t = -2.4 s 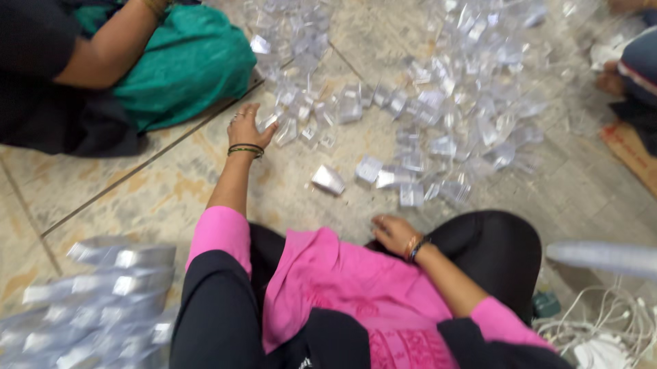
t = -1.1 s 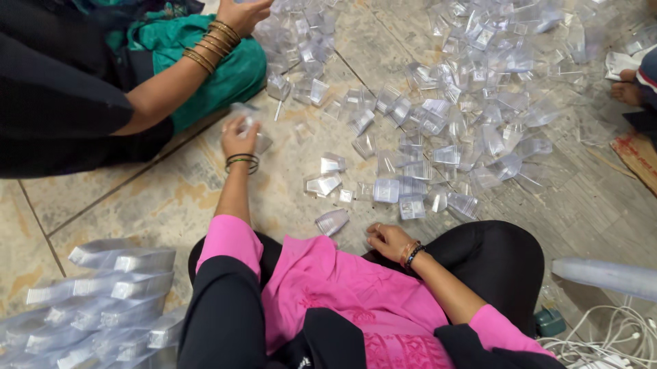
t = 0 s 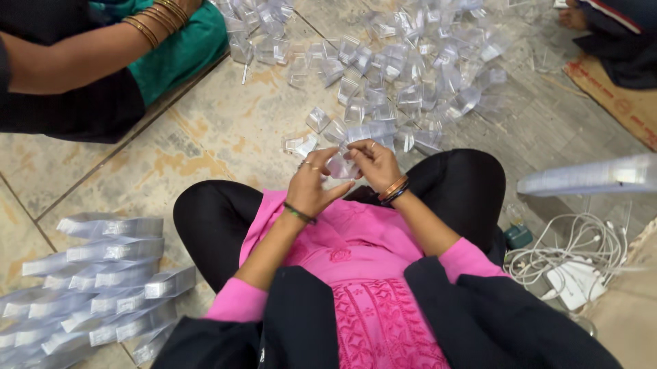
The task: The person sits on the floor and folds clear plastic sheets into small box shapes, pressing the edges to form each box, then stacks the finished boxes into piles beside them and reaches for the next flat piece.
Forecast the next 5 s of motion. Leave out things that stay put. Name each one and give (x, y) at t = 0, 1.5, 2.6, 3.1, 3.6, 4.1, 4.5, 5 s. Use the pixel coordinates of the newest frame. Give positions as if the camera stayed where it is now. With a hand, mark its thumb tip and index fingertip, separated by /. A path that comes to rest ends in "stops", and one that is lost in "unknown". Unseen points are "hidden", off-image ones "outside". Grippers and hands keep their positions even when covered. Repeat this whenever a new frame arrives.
small bunch of clear plastic boxes: (342, 164) (311, 188) (272, 164) (320, 169) (323, 171) (321, 162) stops
left hand: (347, 187)/(334, 154) (302, 175)/(307, 170) (257, 144)/(260, 142) (322, 172)/(321, 151) (316, 173)/(318, 147) (315, 172)/(318, 150) (320, 178)/(320, 152) (327, 174)/(321, 154)
right hand: (355, 152)/(350, 148) (626, 149)/(629, 152) (309, 181)/(298, 169) (338, 158)/(331, 160) (337, 177)/(335, 165) (336, 174)/(333, 154) (330, 175)/(328, 162) (335, 175)/(330, 166)

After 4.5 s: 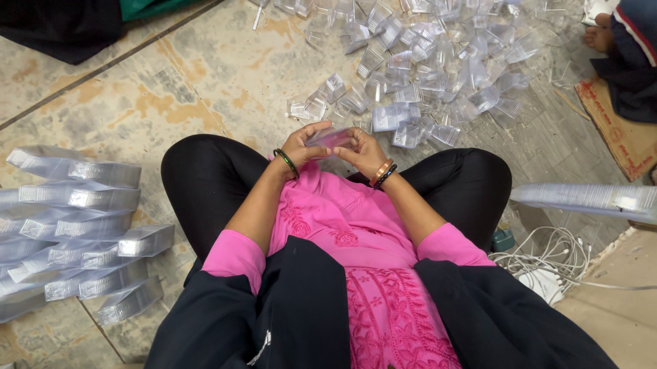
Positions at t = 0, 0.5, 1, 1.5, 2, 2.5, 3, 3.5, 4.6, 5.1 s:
small bunch of clear plastic boxes: (331, 139) (327, 140) (323, 138) (335, 137) (328, 144) (337, 152) (317, 148) (315, 153) (334, 151) (322, 136)
left hand: (327, 153)/(330, 125) (334, 150)/(330, 127) (336, 143)/(328, 125) (331, 134)/(332, 145) (331, 134)/(333, 138) (332, 147)/(338, 140) (315, 134)/(321, 137) (312, 135)/(319, 139) (330, 135)/(321, 131) (336, 106)/(331, 118)
right hand: (337, 151)/(337, 137) (342, 152)/(338, 141) (344, 146)/(344, 140) (350, 143)/(350, 133) (359, 135)/(352, 127) (359, 148)/(359, 144) outside outside (361, 140)/(361, 127) (334, 153)/(328, 137)

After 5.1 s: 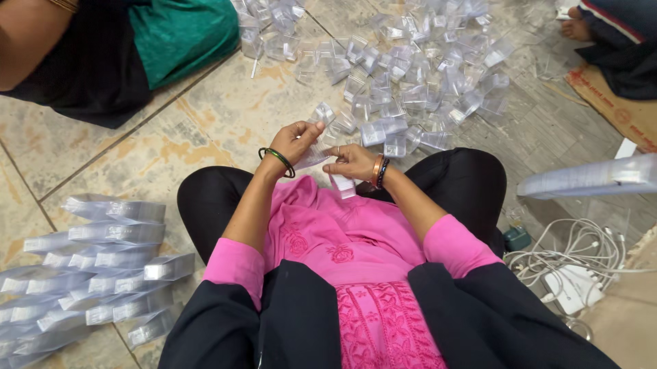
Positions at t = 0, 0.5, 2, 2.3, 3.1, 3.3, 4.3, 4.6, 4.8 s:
small bunch of clear plastic boxes: (313, 156) (301, 152) (340, 159) (319, 173) (319, 168) (325, 159) (277, 143) (262, 139) (272, 145)
left hand: (319, 126)/(319, 138) (287, 120)/(307, 135) (335, 162)/(335, 160) (315, 148)/(322, 148) (322, 172)/(314, 147) (317, 170)/(313, 144) (284, 135)/(278, 130) (263, 124)/(255, 126) (279, 128)/(267, 124)
right hand: (327, 170)/(321, 157) (418, 99)/(418, 102) (358, 166)/(354, 150) (352, 153)/(353, 145) (333, 168)/(327, 158) (342, 158)/(338, 151) (341, 168)/(332, 161) (316, 140)/(316, 127) (308, 126)/(303, 116)

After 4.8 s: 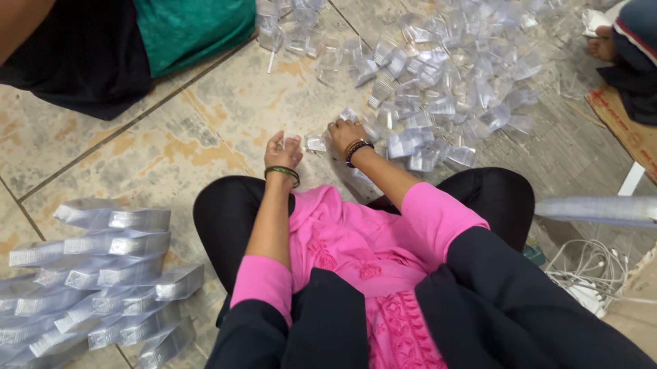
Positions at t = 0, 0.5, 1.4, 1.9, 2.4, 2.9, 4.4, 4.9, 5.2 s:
small bunch of clear plastic boxes: (291, 150) (309, 144) (305, 148) (321, 154) (318, 163) (371, 154) hidden hidden hidden
small bunch of clear plastic boxes: hidden hidden hidden hidden hidden hidden (321, 149) (326, 146) (337, 144)
clear plastic box: (348, 116) (348, 116) (348, 116) (348, 116) (348, 116) (348, 116) (348, 100) hidden hidden
left hand: (300, 133)/(284, 126) (319, 132)/(312, 122) (281, 124)/(303, 124) (306, 124)/(325, 126) (303, 142)/(324, 142) (324, 149)/(336, 150) (318, 130)/(317, 129) (305, 125)/(323, 128) (317, 119)/(335, 123)
right hand: (332, 133)/(327, 122) (309, 130)/(317, 124) (344, 134)/(347, 131) (358, 110)/(356, 117) (369, 134)/(353, 138) (370, 155)/(370, 142) (334, 90)/(336, 96) (329, 93)/(328, 98) (337, 148)/(336, 145)

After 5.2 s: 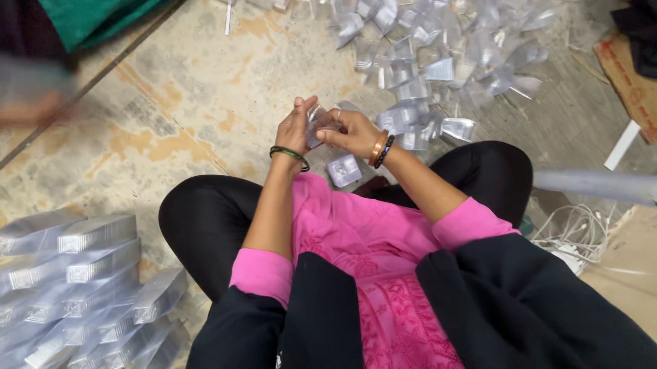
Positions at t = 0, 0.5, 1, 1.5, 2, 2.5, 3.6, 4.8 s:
small bunch of clear plastic boxes: (319, 126) (363, 134) (356, 174) (374, 146) (389, 140) hidden hidden hidden
small bunch of clear plastic boxes: hidden hidden hidden hidden hidden hidden (305, 124) (314, 114)
left hand: (294, 98)/(315, 98) (359, 143)/(360, 102) (360, 164)/(362, 141) (346, 128)/(369, 119) (363, 126)/(380, 119) (331, 195)/(324, 153) (306, 102)/(293, 85) (331, 118)/(318, 94)
right hand: (320, 132)/(318, 127) (386, 163)/(376, 138) (369, 185)/(361, 175) (395, 157)/(383, 146) (398, 148)/(388, 134) (357, 183)/(343, 170) (303, 142)/(295, 103) (338, 117)/(330, 111)

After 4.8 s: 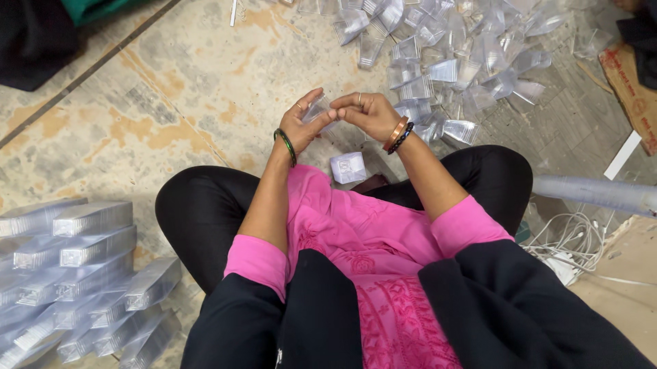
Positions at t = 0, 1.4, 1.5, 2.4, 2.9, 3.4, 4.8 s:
nested stack of clear plastic boxes: (348, 167) (348, 167) (348, 167) (351, 154) (366, 149) (363, 162) (366, 182)
small bunch of clear plastic boxes: (316, 109) (333, 121) (333, 121) (350, 135) hidden hidden hidden
left hand: (333, 114)/(321, 90) (321, 112)/(326, 93) (334, 126)/(337, 101) (359, 169)/(347, 134) (331, 134)/(343, 149) (339, 149)/(354, 152) (338, 147)/(370, 152)
right hand: (340, 113)/(333, 106) (341, 130)/(338, 115) (345, 139)/(342, 121) (357, 142)/(347, 132) (400, 126)/(380, 123) (385, 137)/(377, 125) (382, 148)/(376, 143)

